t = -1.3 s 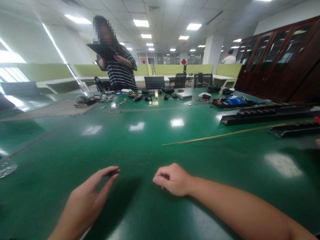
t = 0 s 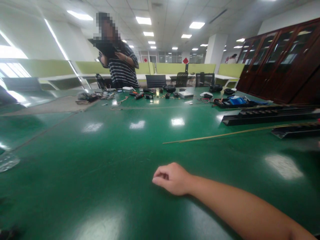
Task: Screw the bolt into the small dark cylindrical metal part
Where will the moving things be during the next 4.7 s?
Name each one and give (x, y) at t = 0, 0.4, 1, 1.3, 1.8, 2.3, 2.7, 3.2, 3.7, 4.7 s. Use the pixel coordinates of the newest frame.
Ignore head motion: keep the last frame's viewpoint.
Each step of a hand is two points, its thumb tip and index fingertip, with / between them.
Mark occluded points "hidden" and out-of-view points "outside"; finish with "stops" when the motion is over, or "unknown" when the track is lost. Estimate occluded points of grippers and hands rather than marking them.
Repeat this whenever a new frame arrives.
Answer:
small dark cylindrical metal part with bolt: hidden hidden (97, 160) (155, 159) (156, 168) stops
right hand: (153, 182)/(153, 182) (153, 182)/(153, 182) (157, 174)/(157, 175) (164, 164)/(162, 157) (165, 173)/(160, 165) (165, 172)/(161, 165) (164, 172)/(161, 167) (161, 169)/(160, 168) stops

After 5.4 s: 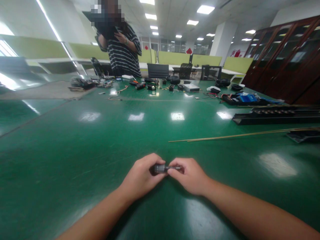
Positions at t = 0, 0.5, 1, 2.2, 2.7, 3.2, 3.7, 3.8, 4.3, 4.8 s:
small dark cylindrical metal part with bolt: (163, 169) (163, 168) (163, 168) (163, 168) (163, 169) (163, 169) (163, 168) (162, 167) (160, 165) (156, 158)
left hand: (164, 172)/(164, 167) (164, 172)/(164, 166) (164, 172)/(164, 166) (165, 172)/(164, 167) (165, 173)/(165, 168) (165, 172)/(164, 167) (164, 171)/(164, 165) (163, 171)/(163, 165) (163, 169)/(161, 162) (161, 163)/(157, 157)
right hand: (169, 171)/(168, 173) (169, 171)/(168, 173) (169, 171)/(169, 174) (169, 172)/(169, 174) (169, 173)/(168, 174) (169, 173)/(168, 174) (170, 171)/(169, 173) (170, 170)/(169, 172) (172, 165)/(172, 168) (178, 153)/(179, 163)

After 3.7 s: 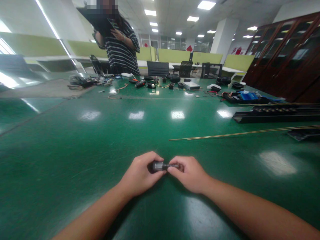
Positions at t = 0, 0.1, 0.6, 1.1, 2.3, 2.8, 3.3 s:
small dark cylindrical metal part with bolt: (162, 166) (161, 165) (159, 164) (155, 157) hidden hidden hidden
left hand: (163, 169)/(163, 164) (163, 169)/(162, 163) (162, 167)/(161, 161) (160, 161)/(157, 155) unknown
right hand: (169, 169)/(169, 171) (169, 168)/(169, 170) (172, 164)/(172, 166) (178, 151)/(178, 161) (171, 158)/(173, 170) (170, 161)/(172, 173) (164, 177)/(165, 180)

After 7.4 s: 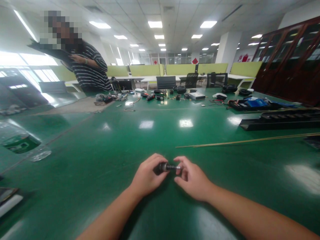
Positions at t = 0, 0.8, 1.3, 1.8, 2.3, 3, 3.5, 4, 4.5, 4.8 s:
left hand: (166, 170)/(168, 165) (171, 175)/(174, 167) (170, 175)/(172, 169) (171, 175)/(171, 170) (170, 175)/(170, 170) (168, 173)/(169, 168) (167, 172)/(167, 166) (166, 171)/(166, 166) (165, 171)/(165, 165) (163, 171)/(164, 165)
right hand: (177, 180)/(174, 163) (176, 179)/(174, 170) (176, 178)/(173, 173) (176, 177)/(173, 174) (176, 176)/(173, 174) (176, 173)/(175, 172) (176, 172)/(175, 170) stops

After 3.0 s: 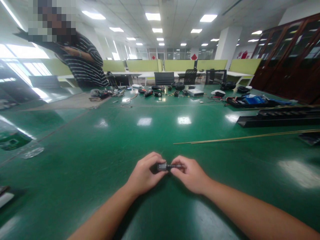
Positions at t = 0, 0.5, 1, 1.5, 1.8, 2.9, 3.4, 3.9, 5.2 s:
right hand: (173, 170)/(172, 168) (173, 169)/(172, 166) (173, 167)/(173, 166) (173, 167)/(173, 166) (173, 167)/(173, 166) (176, 159)/(176, 170) (175, 161)/(175, 171) (169, 171)/(171, 174) (170, 180)/(166, 174)

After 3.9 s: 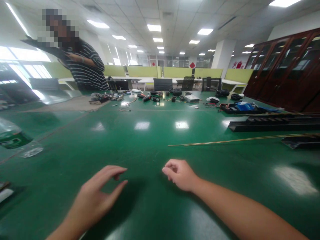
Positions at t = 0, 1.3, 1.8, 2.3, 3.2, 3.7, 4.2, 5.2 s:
small dark cylindrical metal part with bolt: hidden hidden hidden (108, 155) (160, 163) (157, 158) (160, 164) (162, 166)
right hand: (163, 170)/(165, 173) (164, 179)/(160, 174) (164, 179)/(160, 174) (164, 179)/(160, 173) (166, 180)/(165, 173) (167, 175)/(166, 167) (168, 173)/(166, 163) (166, 169)/(165, 166)

